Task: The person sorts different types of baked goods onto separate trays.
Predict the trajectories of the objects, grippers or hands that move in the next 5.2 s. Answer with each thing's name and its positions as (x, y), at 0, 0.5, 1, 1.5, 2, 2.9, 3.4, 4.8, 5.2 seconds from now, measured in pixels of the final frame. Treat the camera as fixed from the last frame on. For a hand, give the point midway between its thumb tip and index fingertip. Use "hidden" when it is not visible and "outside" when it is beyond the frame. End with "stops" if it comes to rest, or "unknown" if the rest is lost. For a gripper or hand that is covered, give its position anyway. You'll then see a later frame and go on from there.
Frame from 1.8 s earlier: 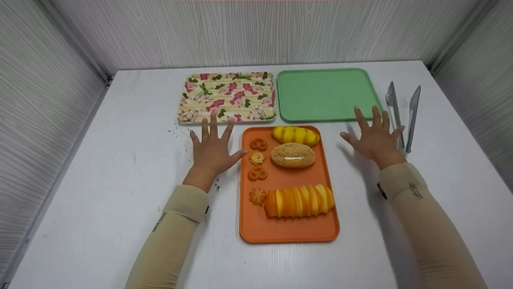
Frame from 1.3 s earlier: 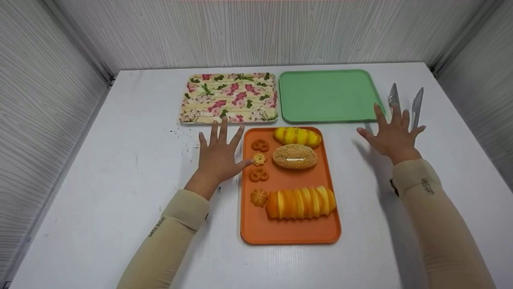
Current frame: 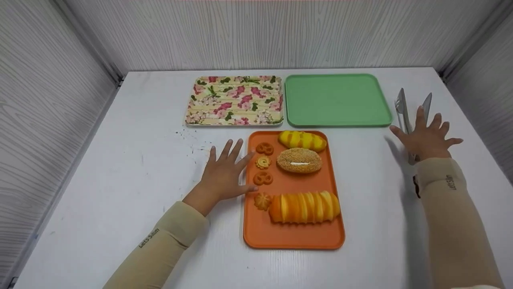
metal serving tongs: (414, 120) (414, 120) (414, 120) (412, 123) (416, 124) (414, 117) (401, 114) (352, 137) (349, 140)
right hand: (403, 112) (409, 114) (414, 113) (413, 115) (416, 114) (410, 108) (397, 105) (345, 135) (342, 140)

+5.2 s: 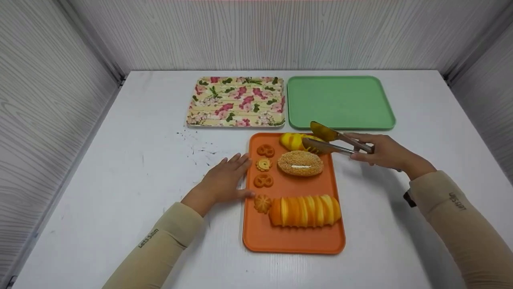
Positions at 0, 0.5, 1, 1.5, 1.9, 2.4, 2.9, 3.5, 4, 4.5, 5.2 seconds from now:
metal serving tongs: (351, 144) (350, 148) (351, 145) (354, 135) (358, 124) (367, 116) (381, 112) (389, 115) (391, 117) (391, 117) (399, 113)
small yellow striped bread: (304, 143) (304, 143) (303, 140) (307, 124) (316, 109) (331, 94) (352, 87) (366, 92) (370, 97) stops
right hand: (344, 143) (343, 146) (343, 142) (347, 131) (351, 121) (362, 109) (374, 103) (384, 105) (385, 109) (387, 109) (396, 103)

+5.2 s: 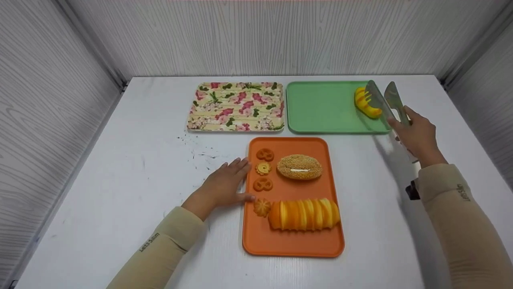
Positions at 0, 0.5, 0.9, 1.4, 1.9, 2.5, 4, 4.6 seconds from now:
metal serving tongs: (396, 117) (382, 124) (367, 132) (352, 145) (348, 153) (350, 164) (346, 158) (346, 138)
oval sesame bun: (299, 167) (299, 167) (299, 167) (299, 167) (299, 167) (299, 167) (300, 150) (306, 121)
right hand: (393, 107) (381, 114) (363, 124) (347, 140) (342, 149) (343, 161) (341, 156) (341, 134)

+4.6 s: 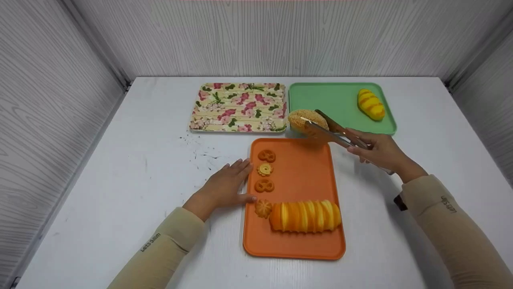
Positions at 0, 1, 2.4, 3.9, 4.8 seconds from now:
metal serving tongs: (349, 140) (359, 117) (367, 119) (353, 151) (359, 176)
oval sesame bun: (309, 123) (338, 95) (345, 103) stops
right hand: (344, 136) (356, 111) (364, 111) (349, 144) (356, 174)

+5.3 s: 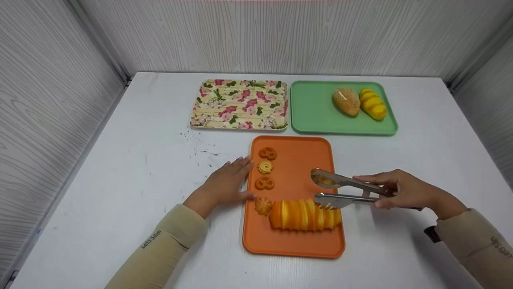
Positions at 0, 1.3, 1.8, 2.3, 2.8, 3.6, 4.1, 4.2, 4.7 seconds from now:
metal serving tongs: (366, 193) (364, 203) (361, 187) (361, 166) (360, 143) (354, 125) stops
long orange striped loaf: (305, 215) (305, 214) (302, 194) (301, 162) (307, 127) (313, 104) (316, 106) stops
right hand: (361, 187) (360, 197) (356, 183) (355, 161) (355, 136) (347, 117) stops

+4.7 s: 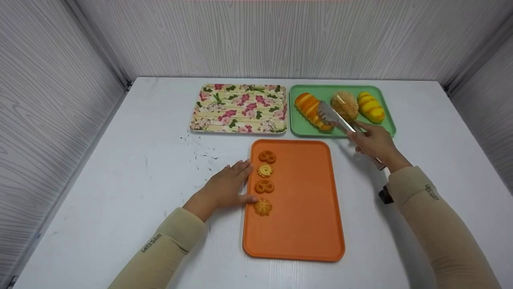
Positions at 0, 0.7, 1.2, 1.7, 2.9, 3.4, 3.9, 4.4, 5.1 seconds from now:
metal serving tongs: (354, 130) (353, 127) (332, 134) (316, 146) (301, 158) (300, 159) (301, 159) (300, 155) (299, 132)
brown pretzel-shaped cookie: (267, 157) (267, 157) (267, 157) (267, 157) (267, 157) (267, 157) (268, 157) (268, 152) (271, 124)
right hand: (347, 122) (346, 117) (324, 125) (308, 139) (292, 154) (290, 154) (291, 154) (292, 150) (290, 127)

